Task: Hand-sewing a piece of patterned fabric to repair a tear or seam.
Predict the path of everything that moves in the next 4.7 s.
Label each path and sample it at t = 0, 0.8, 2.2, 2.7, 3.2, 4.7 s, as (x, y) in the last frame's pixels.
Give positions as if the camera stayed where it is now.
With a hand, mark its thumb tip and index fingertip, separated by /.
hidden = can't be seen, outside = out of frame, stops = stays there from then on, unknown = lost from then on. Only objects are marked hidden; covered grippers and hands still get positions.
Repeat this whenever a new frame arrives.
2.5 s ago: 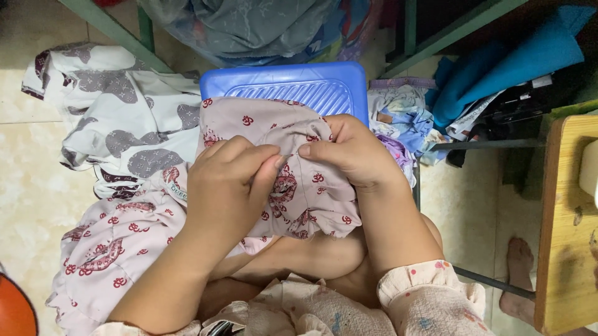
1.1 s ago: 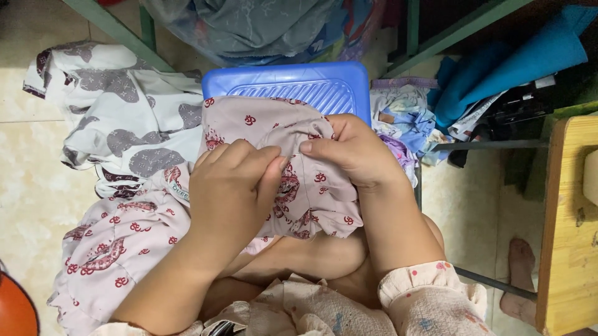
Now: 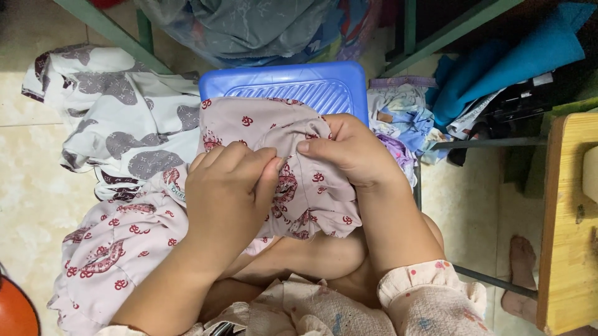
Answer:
seam ripper with cream handle: (281, 161) (258, 167) (264, 156) (242, 144) (279, 165) (284, 164)
left hand: (280, 159)/(276, 155) (278, 159)/(287, 161) (289, 160)/(289, 149) (252, 135)/(260, 142) (276, 165)/(275, 157) (277, 165)/(279, 158)
right hand: (307, 151)/(307, 146) (305, 151)/(306, 148) (302, 164)/(300, 156) (302, 161)/(304, 157) (307, 151)/(309, 151) (308, 151)/(308, 151)

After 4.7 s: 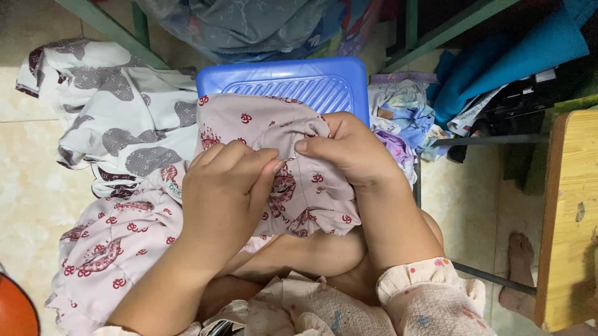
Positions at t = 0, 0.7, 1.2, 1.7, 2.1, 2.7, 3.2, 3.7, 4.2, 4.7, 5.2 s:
seam ripper with cream handle: (282, 161) (280, 161) (281, 163) (281, 160) (288, 171) (239, 144) (276, 159) stops
left hand: (275, 163)/(278, 155) (276, 159)/(275, 153) (275, 161)/(285, 158) (272, 159)/(286, 157) (298, 166)/(301, 150) (252, 139)/(257, 140) (281, 163)/(276, 150) (284, 158)/(277, 150) (285, 159)/(279, 150) (283, 160)/(281, 148) (283, 155)/(278, 148)
right hand: (307, 148)/(307, 148) (306, 148)/(306, 147) (307, 148)/(307, 147) (306, 149)/(305, 146) (304, 143)/(304, 145) (302, 160)/(305, 158) (311, 142)/(318, 147) stops

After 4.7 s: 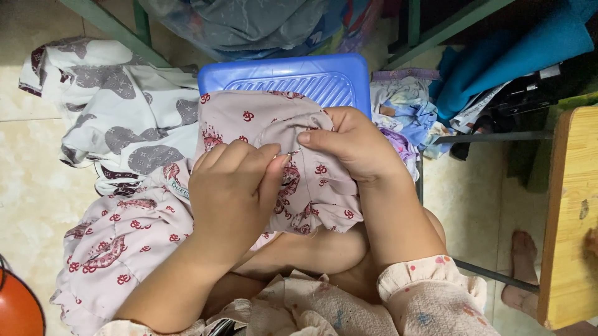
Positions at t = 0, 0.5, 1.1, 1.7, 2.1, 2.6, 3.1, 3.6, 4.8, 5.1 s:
seam ripper with cream handle: (280, 156) (280, 155) (275, 145) (280, 152) (269, 143) (279, 147) (282, 156) (283, 154) (263, 160) (261, 157)
left hand: (284, 158)/(282, 146) (284, 153)/(279, 147) (279, 146)/(272, 137) (284, 151)/(277, 143) (274, 143)/(266, 130) (282, 146)/(276, 136) (286, 156)/(280, 145) (287, 152)/(280, 143) (287, 151)/(293, 150) (281, 145)/(290, 147)
right hand: (306, 139)/(309, 139) (308, 141)/(311, 141) (308, 138)/(313, 140) (308, 138)/(312, 141) (308, 137)/(312, 139) (308, 135)/(313, 138) (307, 135)/(314, 138) (308, 135)/(316, 140) (308, 136)/(313, 138) (310, 156)/(309, 145)

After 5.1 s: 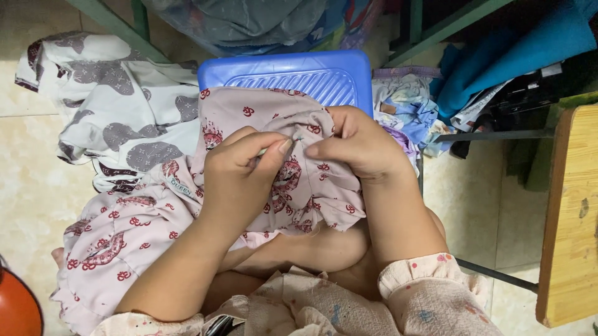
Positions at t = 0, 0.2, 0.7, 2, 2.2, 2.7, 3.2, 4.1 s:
seam ripper with cream handle: (263, 152) (264, 152) (264, 153) (287, 155) (287, 154) (287, 154) (290, 151) (286, 154)
left hand: (283, 141)/(292, 143) (285, 139)/(294, 141) (287, 139)/(294, 140) (283, 156)/(279, 146) (284, 156)/(280, 146) (284, 155)/(278, 145) (287, 154)/(289, 147) (283, 155)/(281, 147)
right hand: (311, 152)/(311, 141) (312, 150)/(313, 141) (311, 152)/(309, 142) (310, 140)/(310, 145) stops

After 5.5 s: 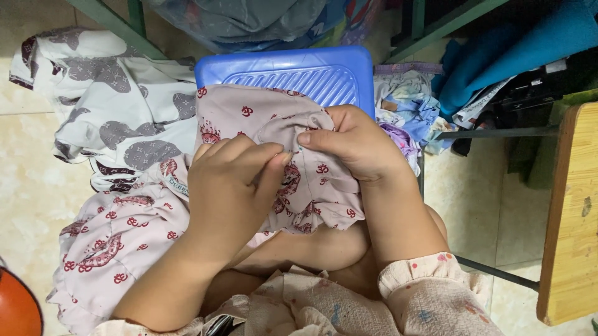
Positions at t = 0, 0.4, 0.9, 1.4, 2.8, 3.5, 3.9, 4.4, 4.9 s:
seam ripper with cream handle: (287, 154) (284, 155) (284, 156) (286, 155) (285, 154) (273, 157) (253, 155) (273, 147) (274, 147)
left hand: (284, 157)/(281, 153) (281, 159)/(282, 153) (282, 156)/(280, 148) (284, 158)/(282, 148) (283, 156)/(280, 148) (297, 156)/(295, 157) (284, 149)/(284, 158) (274, 147)/(274, 142) (274, 150)/(271, 139)
right hand: (308, 139)/(309, 144) (309, 138)/(310, 145) (307, 139)/(309, 144) (308, 139)/(312, 144) (308, 137)/(311, 143) (306, 137)/(310, 141) (306, 165)/(307, 158) (308, 144)/(306, 139) (309, 145)/(303, 137)

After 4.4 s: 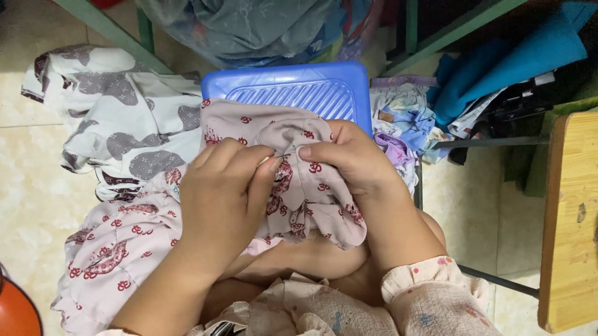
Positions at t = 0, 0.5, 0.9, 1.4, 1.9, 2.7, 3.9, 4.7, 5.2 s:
seam ripper with cream handle: (273, 158) (273, 158) (275, 158) (274, 158) (274, 158) (248, 167) (258, 159) (251, 164) (258, 167)
left hand: (274, 158)/(274, 153) (273, 161)/(271, 151) (273, 162)/(271, 151) (274, 161)/(270, 152) (273, 162)/(269, 151) (275, 165)/(284, 159) (275, 143)/(283, 152) (273, 144)/(274, 158) (286, 152)/(286, 158)

